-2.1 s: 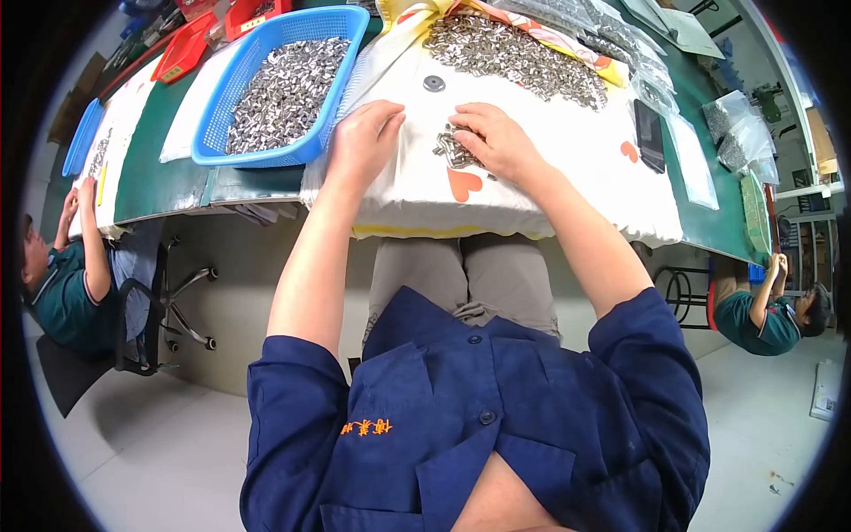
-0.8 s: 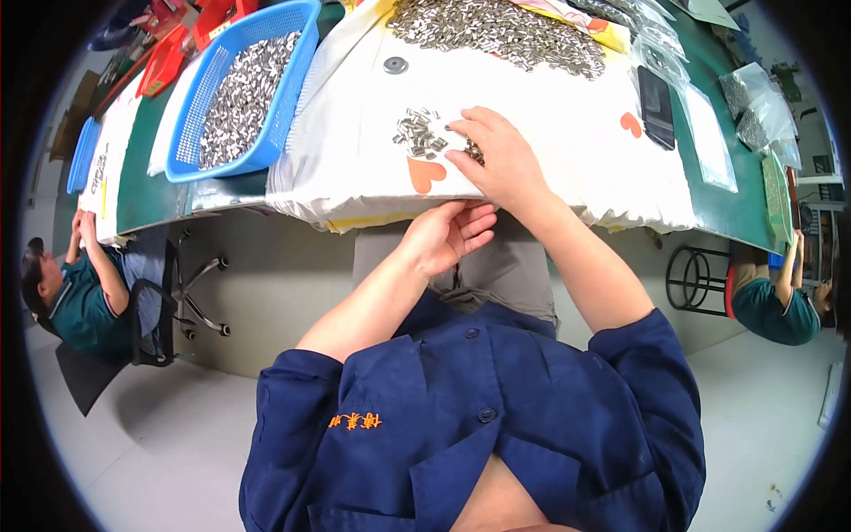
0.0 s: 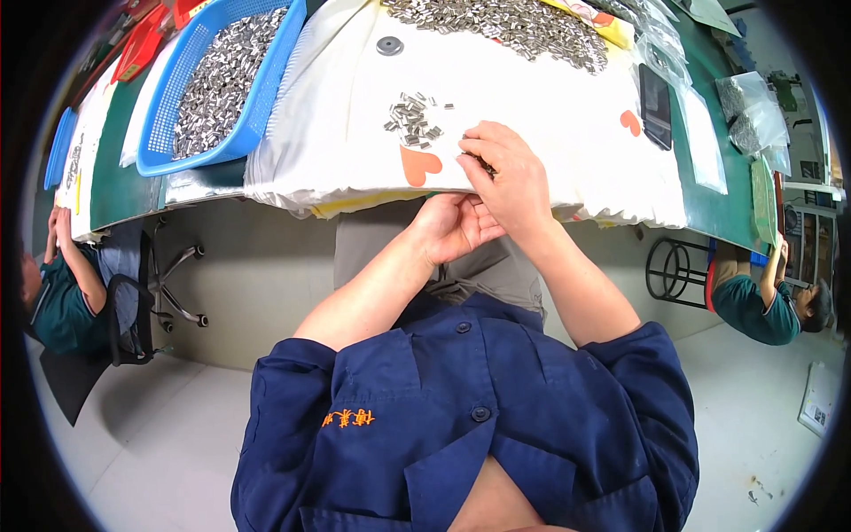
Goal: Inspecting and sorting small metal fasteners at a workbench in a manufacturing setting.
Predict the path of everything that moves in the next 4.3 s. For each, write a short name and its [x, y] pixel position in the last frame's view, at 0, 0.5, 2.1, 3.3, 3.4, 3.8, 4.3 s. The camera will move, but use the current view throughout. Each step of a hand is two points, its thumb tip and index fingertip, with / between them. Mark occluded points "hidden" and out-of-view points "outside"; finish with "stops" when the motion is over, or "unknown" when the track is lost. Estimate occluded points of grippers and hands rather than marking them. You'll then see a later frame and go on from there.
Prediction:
handful of small metal fasteners: [414, 120] [414, 120] [414, 120] hidden hidden [441, 204] [261, 44]
left hand: [474, 179]/[505, 183] [477, 182]/[502, 184] [190, 23]/[205, 19] [444, 177]/[471, 172] [444, 178]/[469, 173] [439, 176]/[467, 186] [245, 15]/[270, 4]
right hand: [468, 159]/[469, 144] [466, 216]/[462, 205] [511, 149]/[505, 133] [432, 181]/[430, 162] [437, 199]/[433, 180] [479, 234]/[469, 220] [567, 203]/[559, 188]

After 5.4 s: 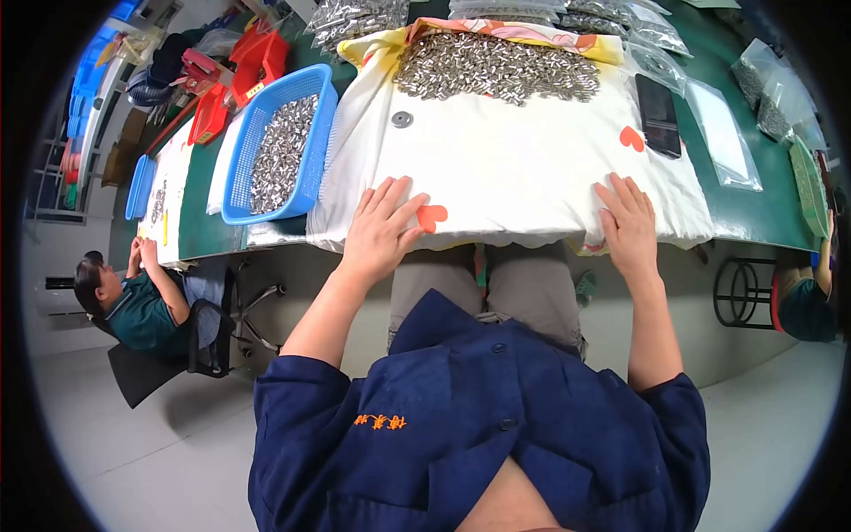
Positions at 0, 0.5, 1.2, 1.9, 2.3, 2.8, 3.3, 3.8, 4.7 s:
round metal ring gauge: [402, 120] [402, 120] [406, 120] [417, 109] [439, 110] [448, 112] [449, 118] stops
small cylindrical metal fastener: hidden hidden hidden hidden [453, 81] [452, 111] [452, 115] hidden hidden
left hand: [419, 231]/[423, 197] [414, 260]/[413, 221] [407, 124]/[407, 113] [417, 111]/[418, 104] [427, 112]/[434, 99] [443, 118]/[449, 101] [444, 123]/[451, 108] stops
right hand: [606, 212]/[602, 188] [609, 207]/[604, 187] [491, 95]/[492, 97] [486, 77]/[481, 72] [466, 88]/[463, 81] [459, 111]/[457, 107] [461, 113]/[459, 108] [497, 116]/[499, 111] [459, 113]/[460, 108]

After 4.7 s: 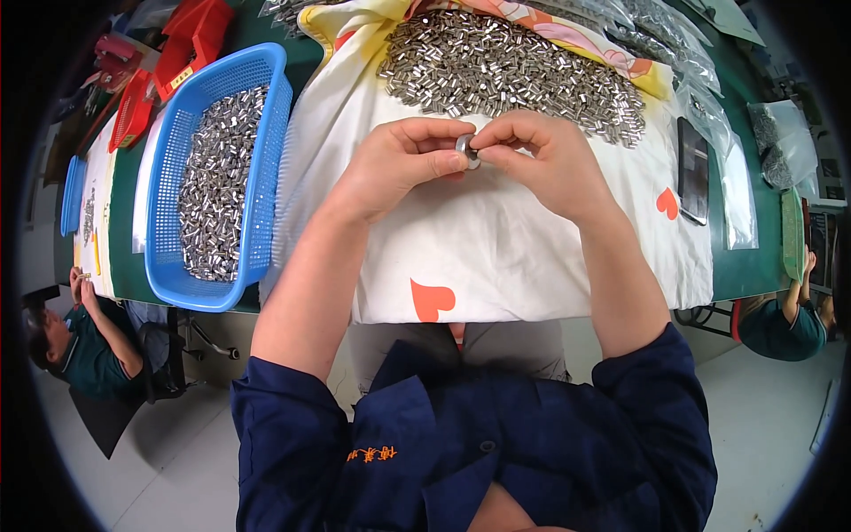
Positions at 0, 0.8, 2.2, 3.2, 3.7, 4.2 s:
round metal ring gauge: [468, 152] [474, 171] [462, 141] [475, 155] [465, 149] [465, 154]
small cylindrical metal fastener: [476, 150] [475, 206] stops
left hand: [461, 157]/[469, 129] [467, 181]/[479, 152] [458, 152]/[465, 124] [469, 168]/[477, 139] [460, 157]/[467, 128] [463, 165]/[469, 137]
right hand: [486, 151]/[486, 142] [522, 129]/[528, 125] [487, 150]/[487, 143] [514, 128]/[512, 124] [490, 154]/[484, 141] [490, 152]/[486, 141]

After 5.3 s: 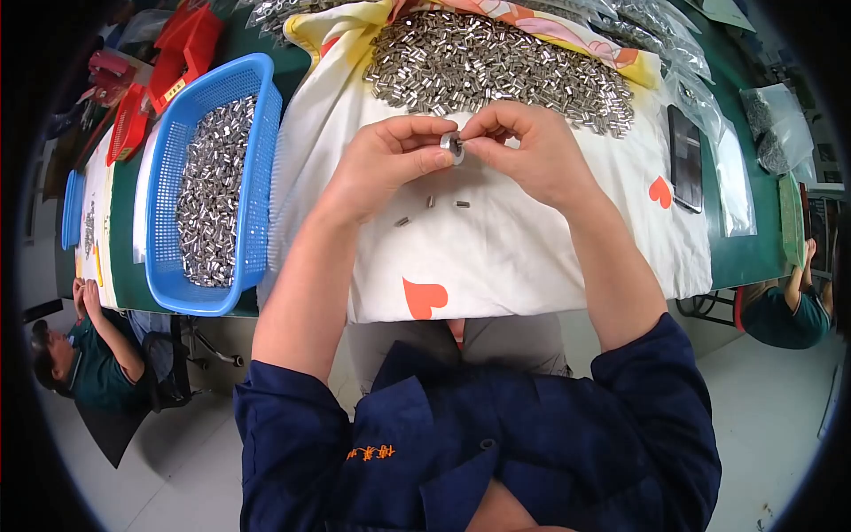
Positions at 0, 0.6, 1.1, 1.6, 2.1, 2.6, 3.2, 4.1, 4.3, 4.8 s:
round metal ring gauge: [452, 146] [452, 151] [465, 165] [453, 145] [455, 152] [463, 158] [448, 140] [461, 151] [458, 149] [452, 136]
small cylindrical metal fastener: [460, 142] [459, 152] [435, 206] stops
small cylindrical metal fastener: hidden hidden hidden [460, 143] [462, 152] [442, 170] [419, 190] stops
small cylindrical metal fastener: hidden hidden hidden hidden hidden [483, 115] [457, 137] [440, 190] stops
small cylindrical metal fastener: hidden hidden hidden hidden hidden hidden hidden [476, 111] [479, 120] [459, 143]
left hand: [445, 153]/[451, 126] [451, 161]/[455, 133] [460, 177]/[467, 152] [442, 153]/[451, 126] [445, 160]/[451, 134] [460, 172]/[467, 147] [441, 145]/[446, 121] [458, 165]/[464, 140] [455, 161]/[460, 136] [448, 148]/[451, 122]
right hand: [475, 143]/[469, 138] [475, 153]/[472, 143] [496, 125]/[494, 119] [478, 143]/[469, 136] [470, 151]/[476, 143] [494, 118]/[489, 113] [472, 136]/[468, 130] [486, 116]/[482, 106] [488, 121]/[486, 116] [471, 144]/[470, 137]

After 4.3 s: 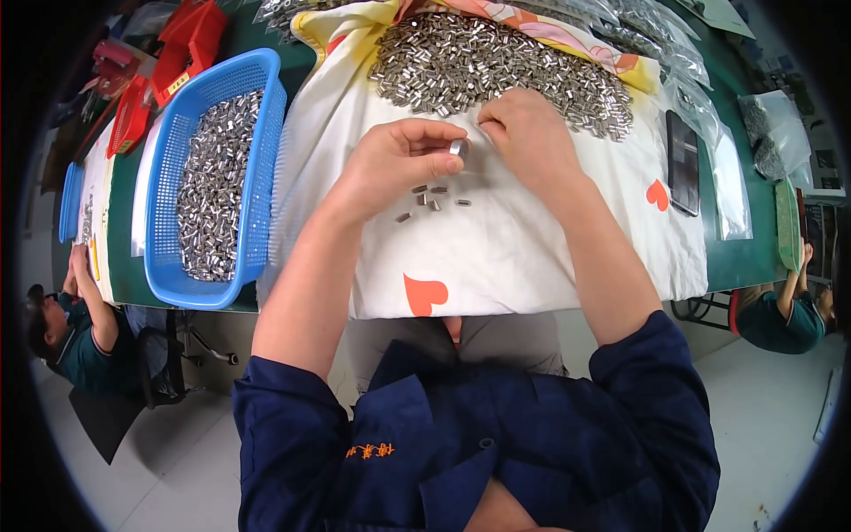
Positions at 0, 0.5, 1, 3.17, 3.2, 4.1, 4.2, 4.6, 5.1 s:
round metal ring gauge: [457, 149] [452, 137] [463, 158] [449, 164] [449, 161] [429, 138] stops
small cylindrical metal fastener: [479, 121] [459, 143] hidden hidden hidden hidden hidden hidden hidden
left hand: [455, 161]/[460, 137] [448, 148]/[451, 123] [460, 169]/[465, 146] [442, 178]/[451, 150] [441, 178]/[450, 148] [426, 149]/[429, 122] stops
right hand: [487, 122]/[486, 118] [471, 144]/[470, 137] [481, 120]/[477, 108] [456, 122]/[457, 114] [452, 122]/[452, 115] [474, 132]/[469, 126] [479, 131]/[472, 127] [453, 137]/[443, 126] [449, 138]/[449, 133]

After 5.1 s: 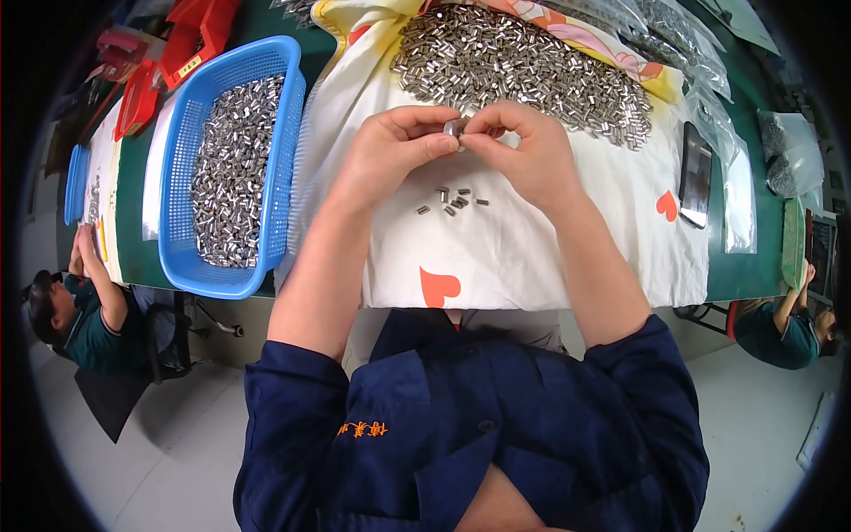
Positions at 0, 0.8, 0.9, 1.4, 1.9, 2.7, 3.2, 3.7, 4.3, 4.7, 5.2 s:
small cylindrical metal fastener: hidden hidden hidden hidden [477, 116] [464, 137] hidden hidden hidden hidden hidden
right hand: [473, 137]/[473, 132] [473, 134]/[467, 126] [473, 135]/[470, 131] [474, 142]/[480, 139] [483, 118]/[485, 114] [479, 140]/[479, 130] [481, 120]/[481, 116] [472, 136]/[470, 129] [471, 137]/[467, 133] stops

